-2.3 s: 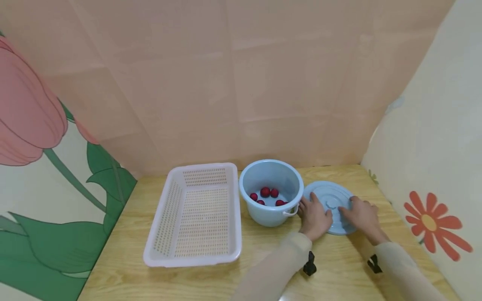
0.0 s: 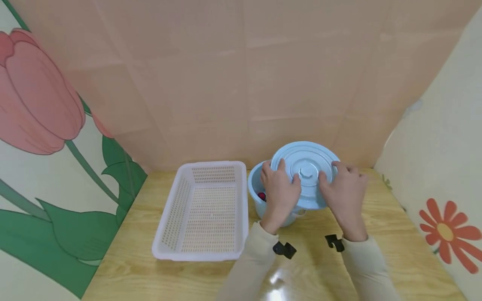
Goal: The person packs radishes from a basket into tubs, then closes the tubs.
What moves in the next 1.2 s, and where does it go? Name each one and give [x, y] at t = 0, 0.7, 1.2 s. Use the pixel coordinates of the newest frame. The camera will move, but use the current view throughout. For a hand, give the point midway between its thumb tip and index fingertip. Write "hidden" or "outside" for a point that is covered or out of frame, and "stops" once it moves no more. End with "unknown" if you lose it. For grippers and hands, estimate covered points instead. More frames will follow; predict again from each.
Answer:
round light blue tub lid: [307, 174] [278, 179] hidden
left hand: [299, 166] [272, 173] unknown
right hand: [337, 169] [307, 174] unknown

